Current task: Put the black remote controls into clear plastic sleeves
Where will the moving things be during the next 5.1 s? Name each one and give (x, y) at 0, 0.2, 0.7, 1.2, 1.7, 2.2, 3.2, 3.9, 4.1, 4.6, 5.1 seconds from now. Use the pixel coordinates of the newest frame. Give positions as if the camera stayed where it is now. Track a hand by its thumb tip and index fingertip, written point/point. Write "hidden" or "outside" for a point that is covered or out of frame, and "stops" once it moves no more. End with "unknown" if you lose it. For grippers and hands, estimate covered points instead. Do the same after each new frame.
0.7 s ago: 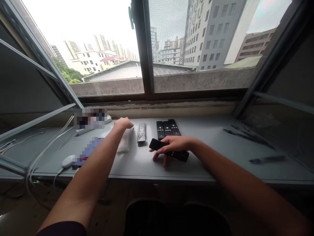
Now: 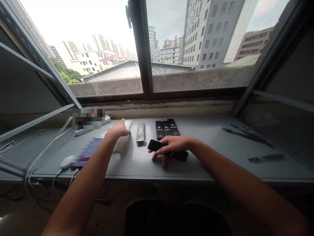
black remote control: (168, 150) (168, 152) (168, 138) (168, 125) (165, 123) (166, 122) (170, 120) (169, 122) (170, 122) (171, 122) (168, 123)
left hand: (130, 133)/(123, 120) (127, 140)/(122, 126) (153, 119)/(152, 120) (155, 109)/(157, 110) (150, 120)/(149, 114) (150, 121)/(151, 118) stops
right hand: (158, 155)/(149, 154) (158, 156)/(148, 155) (157, 127)/(155, 136) (167, 118)/(159, 123) (168, 117)/(161, 121) (165, 122)/(163, 120) (171, 115)/(165, 117) (171, 117)/(165, 117) (171, 117)/(167, 116) (172, 116)/(167, 117) (170, 117)/(165, 119)

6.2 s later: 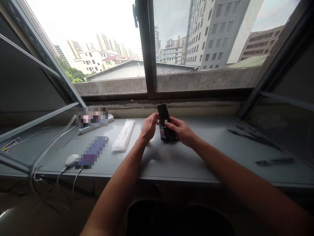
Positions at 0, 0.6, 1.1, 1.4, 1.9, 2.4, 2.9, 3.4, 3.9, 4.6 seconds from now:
black remote control: (166, 121) (155, 124) (153, 128) stops
black remote control: hidden hidden hidden hidden hidden hidden (146, 119) (148, 120) (160, 128) (162, 129)
clear plastic sleeve: hidden hidden hidden hidden hidden hidden (146, 119) (149, 124) (160, 128) (161, 127)
left hand: (156, 114)/(164, 119) (149, 112)/(149, 121) (147, 122)/(149, 117) (149, 126)/(151, 122) (149, 128)/(150, 124) (148, 127)/(149, 118) (148, 126)/(147, 114) (153, 114)/(152, 110) (158, 112)/(158, 109) (159, 114)/(161, 111)
right hand: (165, 123)/(162, 119) (159, 140)/(154, 125) (156, 138)/(151, 132) (156, 139)/(153, 135) (157, 140)/(153, 137) (158, 140)/(152, 132) (157, 139)/(153, 132) (157, 137)/(154, 131) (167, 119)/(157, 125) (162, 125)/(158, 127)

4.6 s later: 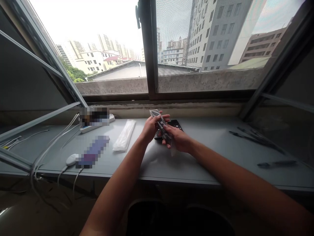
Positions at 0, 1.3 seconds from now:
left hand: (161, 115)/(162, 111) (152, 112)/(159, 115)
right hand: (163, 126)/(159, 128) (159, 134)/(161, 137)

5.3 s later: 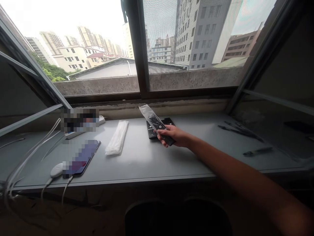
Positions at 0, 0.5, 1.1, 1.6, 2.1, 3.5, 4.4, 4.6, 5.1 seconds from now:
black remote control: (161, 130) (161, 131) (160, 132) (158, 133) (161, 137) (164, 133) (162, 150) (162, 149) (162, 141)
clear plastic sleeve: (154, 121) (153, 121) (152, 123) (150, 123) (150, 123) (143, 124) (142, 132) (140, 132) (145, 122)
right hand: (158, 131)/(158, 132) (158, 131)/(157, 132) (156, 131)/(157, 134) (154, 134)/(156, 136) (154, 134)/(156, 136) (158, 132)/(153, 130) (161, 156)/(152, 157) (161, 155)/(150, 155) (157, 146)/(149, 144)

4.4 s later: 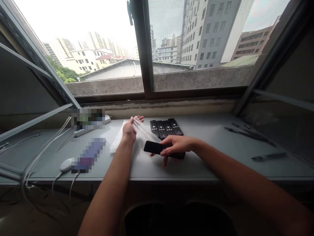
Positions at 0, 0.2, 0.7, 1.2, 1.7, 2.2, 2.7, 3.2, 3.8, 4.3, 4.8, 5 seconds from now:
black remote control: (164, 150) (164, 149) (164, 142) (164, 151) (164, 149) (163, 144) (163, 142) (165, 128) (173, 124) (170, 124) (168, 125) (166, 126)
clear plastic sleeve: (145, 132) (143, 132) (148, 122) (137, 127) (122, 138) (124, 137) (127, 136) (121, 137) stops
left hand: (133, 117)/(138, 117) (131, 117)/(136, 116) (144, 118)/(145, 119) (133, 117)/(133, 118) (130, 124)/(119, 119) (131, 130)/(122, 116) (133, 125)/(120, 112) (154, 120)/(147, 111) (154, 121)/(150, 117) (155, 121)/(151, 118) (153, 119)/(153, 117) (152, 118)/(154, 117)
right hand: (162, 156)/(154, 156) (162, 156)/(152, 155) (159, 146)/(152, 144) (164, 160)/(155, 160) (162, 155)/(157, 155) (159, 148)/(156, 147) (158, 142)/(154, 144) (165, 124)/(159, 128) (172, 117)/(168, 118) (170, 121)/(167, 121) (169, 120)/(163, 122) (166, 125)/(163, 123)

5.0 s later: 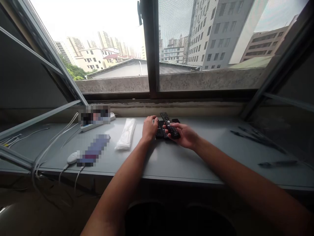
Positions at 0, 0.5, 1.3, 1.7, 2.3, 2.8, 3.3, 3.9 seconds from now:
black remote control: (170, 126) (170, 130) (168, 129) (151, 126) (152, 130) stops
clear plastic sleeve: (126, 134) (126, 134) (126, 134) (126, 134) (126, 134) (126, 134) (126, 134) (136, 130)
left hand: (156, 118)/(157, 117) (155, 118)/(157, 117) (163, 115)/(161, 111) (147, 117)/(146, 115) (157, 122)/(155, 120) (160, 125)/(163, 125) (160, 125)/(162, 125) (153, 119)/(153, 117)
right hand: (170, 125)/(167, 123) (165, 131)/(166, 126) (165, 130)/(164, 132) (165, 125)/(162, 131) (166, 132)/(166, 127) (164, 142)/(162, 129) stops

